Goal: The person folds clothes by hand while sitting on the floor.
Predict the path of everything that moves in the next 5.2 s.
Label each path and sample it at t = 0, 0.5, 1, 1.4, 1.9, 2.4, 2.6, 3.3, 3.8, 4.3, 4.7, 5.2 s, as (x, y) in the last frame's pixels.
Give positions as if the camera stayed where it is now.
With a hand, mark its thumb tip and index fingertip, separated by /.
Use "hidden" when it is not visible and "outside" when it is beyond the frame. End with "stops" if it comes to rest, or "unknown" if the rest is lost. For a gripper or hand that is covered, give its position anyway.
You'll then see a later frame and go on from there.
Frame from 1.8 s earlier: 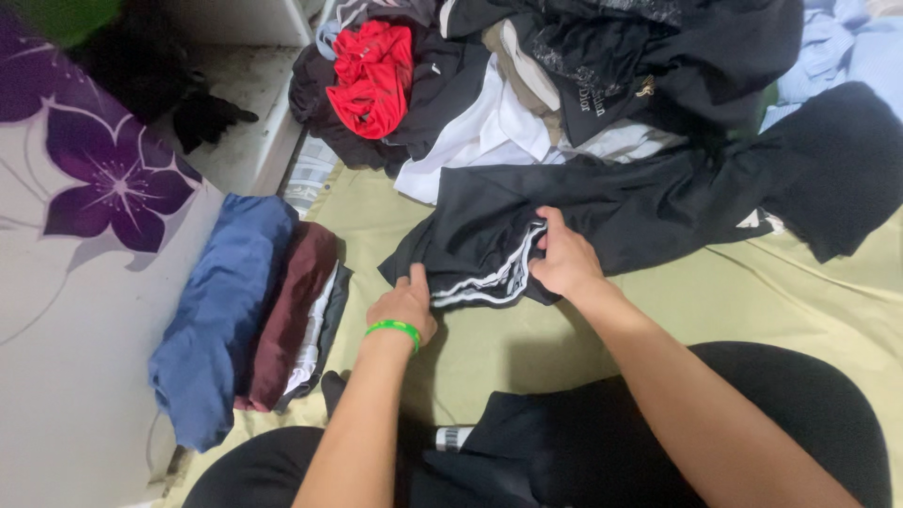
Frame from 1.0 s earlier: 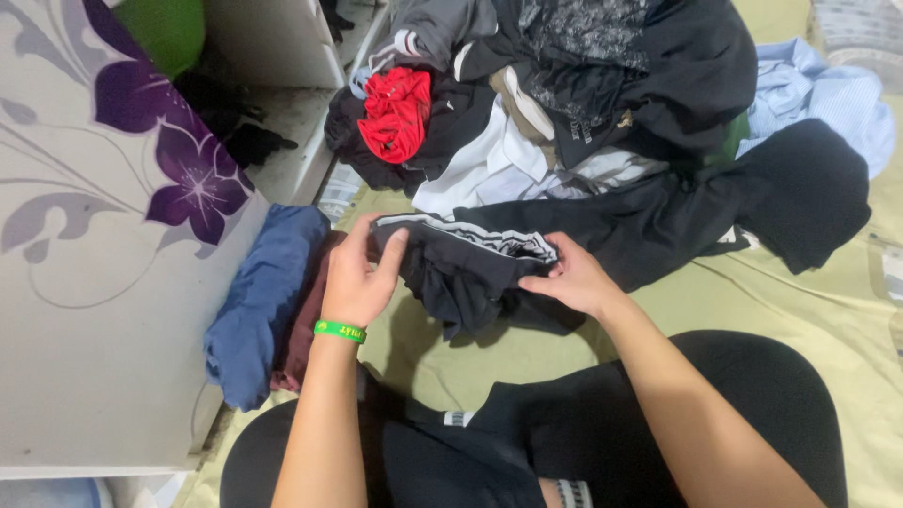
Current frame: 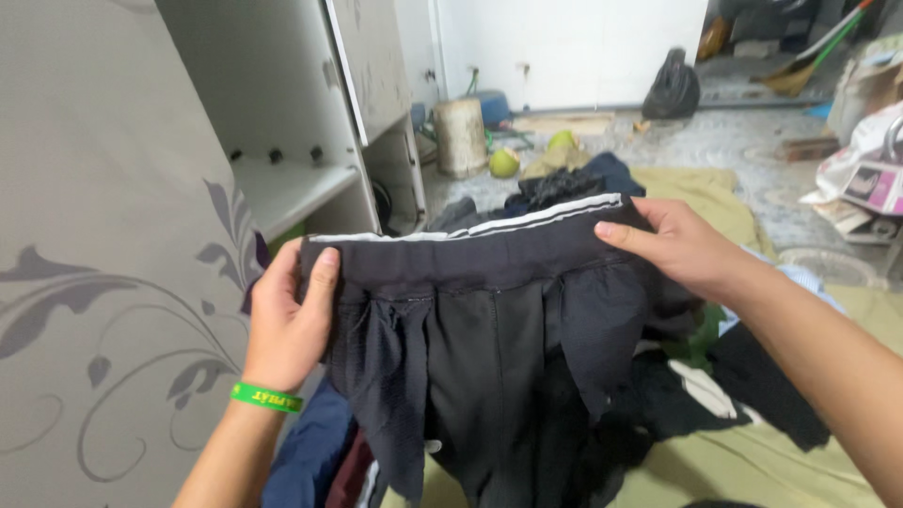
black pants with white-trimmed waistband: (487, 367) (516, 285) (422, 237) (412, 224) (452, 247) (462, 243) (467, 240) (465, 248) (472, 250) (446, 267) (472, 259) (488, 266)
left hand: (332, 255)/(336, 245) (300, 89)/(309, 82) outside outside (240, 29)/(246, 49) (323, 89)/(310, 111) (320, 65)/(315, 83) (295, 98)/(290, 108) (362, 110)/(359, 145) (374, 112)/(375, 140) (443, 165)/(432, 156) (501, 179)/(435, 130)
right hand: (603, 231)/(586, 231) (647, 86)/(644, 74) (488, 184)/(478, 128) (509, 173)/(489, 189) (558, 98)/(542, 113) (557, 104)/(582, 90) (551, 160)/(541, 88) (563, 163)/(580, 158) (500, 188)/(562, 169) (468, 234)/(478, 225) (511, 175)/(496, 170) (521, 119)/(501, 132)

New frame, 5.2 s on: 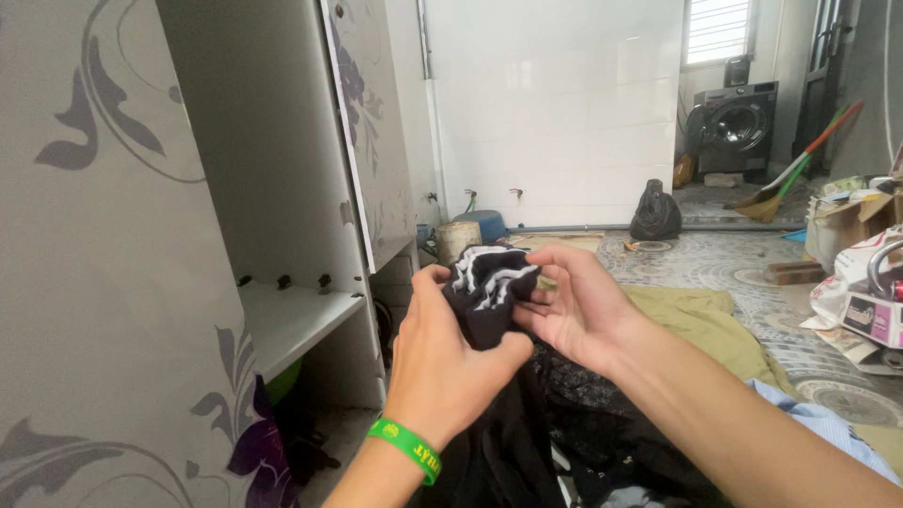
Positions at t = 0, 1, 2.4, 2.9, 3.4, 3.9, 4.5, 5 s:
black pants with white-trimmed waistband: (501, 423) (531, 305) (410, 336) (439, 439) outside outside outside outside
left hand: (516, 334)/(445, 274) (453, 88)/(396, 78) (216, 128)/(243, 125) (257, 327)/(249, 319) (301, 447)/(294, 429) outside/(300, 494) outside outside/(334, 502)
right hand: (534, 256)/(512, 263) (540, 411)/(453, 446) outside outside outside outside outside (725, 487)/(740, 477)

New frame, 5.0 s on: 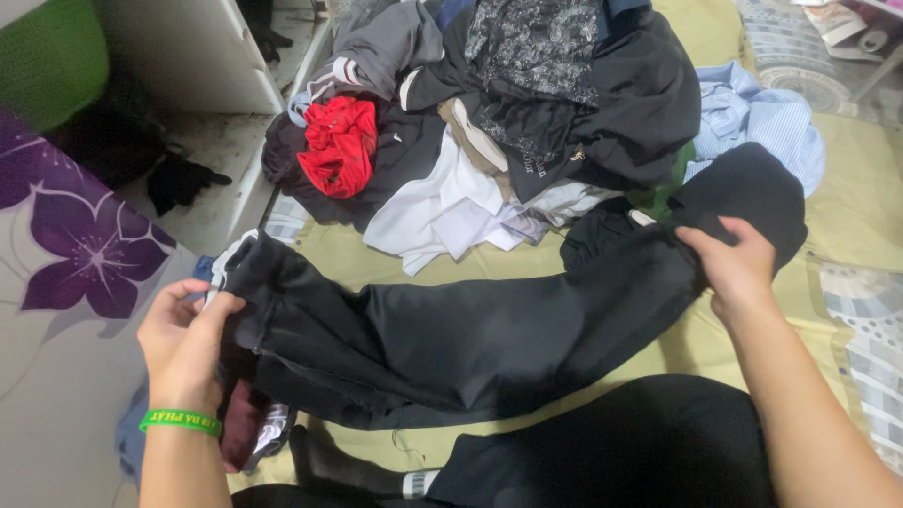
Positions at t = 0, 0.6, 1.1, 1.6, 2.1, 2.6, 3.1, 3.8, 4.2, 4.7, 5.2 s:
black pants with white-trimmed waistband: (466, 346) (388, 356) (374, 360) (354, 355) (382, 327) (423, 353) (424, 356) (447, 359) (469, 352) (462, 355) (423, 342)
left hand: (233, 299)/(209, 283) (232, 303)/(213, 283) (211, 306)/(193, 291) (186, 301)/(154, 293) (453, 346)/(442, 312) (362, 321)/(334, 309) (359, 341)/(357, 358) (391, 361)/(372, 363) (433, 384)/(422, 393) (447, 379)/(442, 375) (465, 400)/(449, 355)
right hand: (685, 230)/(701, 219) (493, 269)/(505, 249) (431, 366)/(433, 345) (437, 391)/(427, 377) (467, 274)/(452, 297) (477, 322)/(492, 342) (474, 321)/(479, 338) (485, 322)/(513, 289) (487, 332)/(496, 288) (465, 335)/(464, 285) (422, 366)/(407, 331)

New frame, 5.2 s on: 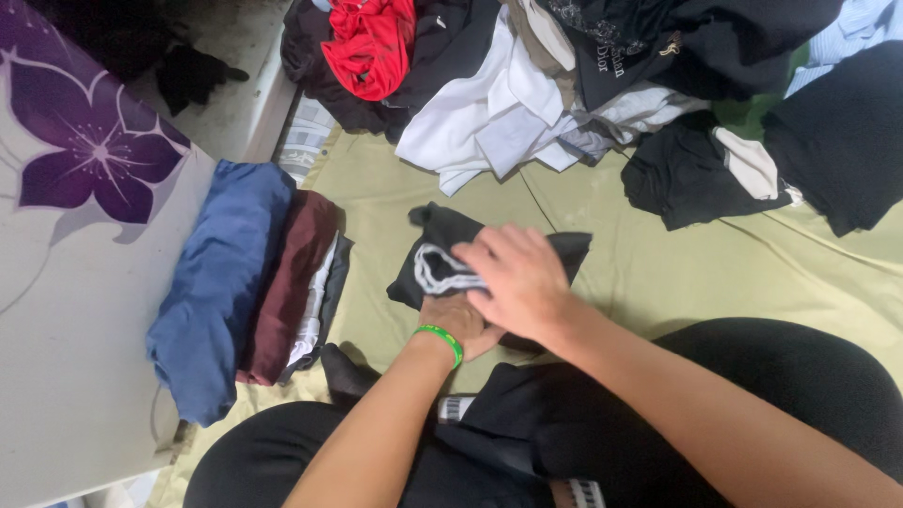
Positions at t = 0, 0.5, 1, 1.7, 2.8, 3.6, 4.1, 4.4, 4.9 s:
black pants with white-trimmed waistband: (473, 261) (480, 266) (502, 271) (498, 266) (487, 255) (488, 251) (484, 255) (481, 253) (481, 245)
left hand: (514, 324)/(496, 276) (493, 326)/(469, 307) (459, 315)/(491, 225) (442, 307)/(427, 238) (454, 242)/(411, 220) (458, 245)/(440, 268) (463, 248)/(456, 261) (463, 244)/(458, 266) (447, 238)/(453, 248)
right hand: (474, 286)/(460, 247) (487, 277)/(486, 221) (468, 305)/(483, 262) (471, 329)/(490, 295) (503, 304)/(502, 282) (503, 300)/(509, 282) (494, 303)/(482, 214) (501, 270)/(492, 237) (501, 279)/(495, 221)

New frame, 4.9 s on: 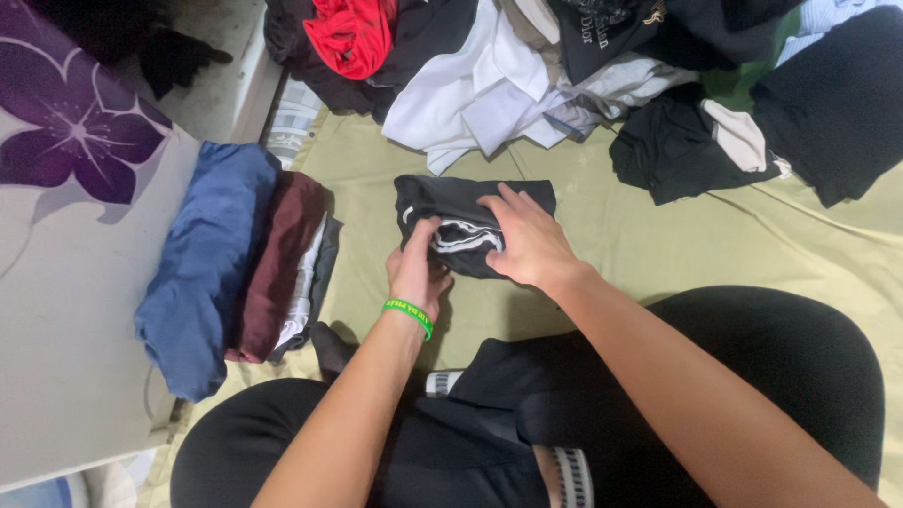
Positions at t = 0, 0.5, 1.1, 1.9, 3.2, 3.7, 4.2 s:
black pants with white-trimmed waistband: (470, 223) (460, 203) (465, 216) (444, 216) (417, 154) (275, 159) (146, 200)
left hand: (434, 216)/(442, 228) (475, 243)/(461, 222) (450, 235)/(461, 223) (426, 220)/(431, 220) (368, 196)/(364, 185) (243, 220)/(274, 213) (166, 231)/(220, 208)
right hand: (490, 257)/(484, 199) (486, 224)/(501, 180) (514, 227)/(490, 180) (457, 267)/(449, 222) (474, 171)/(412, 193) (330, 144)/(332, 149) (185, 159)/(192, 157)

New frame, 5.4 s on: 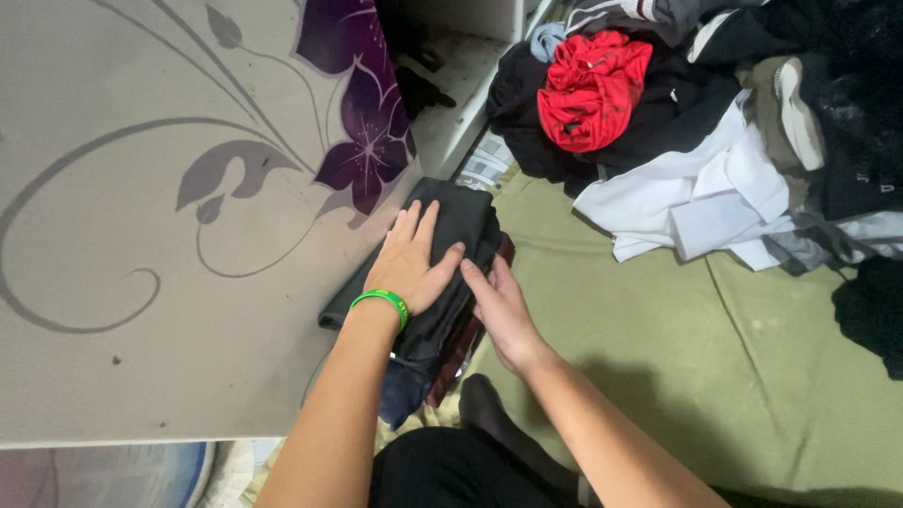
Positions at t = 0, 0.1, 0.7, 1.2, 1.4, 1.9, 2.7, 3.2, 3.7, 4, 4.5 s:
black pants with white-trimmed waistband: (423, 268) (422, 273) (423, 271) (406, 278) stops
black underwear with cream waistband: (872, 310) (872, 310) (872, 310) (872, 310) (872, 310) (872, 310) outside (802, 344) (630, 352) (611, 301) (608, 355)
left hand: (462, 251)/(431, 203) (465, 254)/(433, 205) (468, 261)/(425, 206) (541, 273)/(530, 242) (592, 267)/(582, 238) (574, 264)/(569, 260) (622, 293)/(622, 288) (666, 328)/(659, 318) (666, 401)/(672, 296) (629, 319)/(601, 288) (647, 420)/(633, 378)
right hand: (470, 266)/(466, 252) (467, 269)/(465, 257) (524, 313)/(514, 312) (690, 337)/(667, 325) (745, 336)/(719, 326) (897, 316)/(870, 303) (855, 340)/(882, 337) (818, 294)/(819, 284) (773, 342)/(724, 334) (829, 297)/(777, 304) (712, 356)/(719, 341)

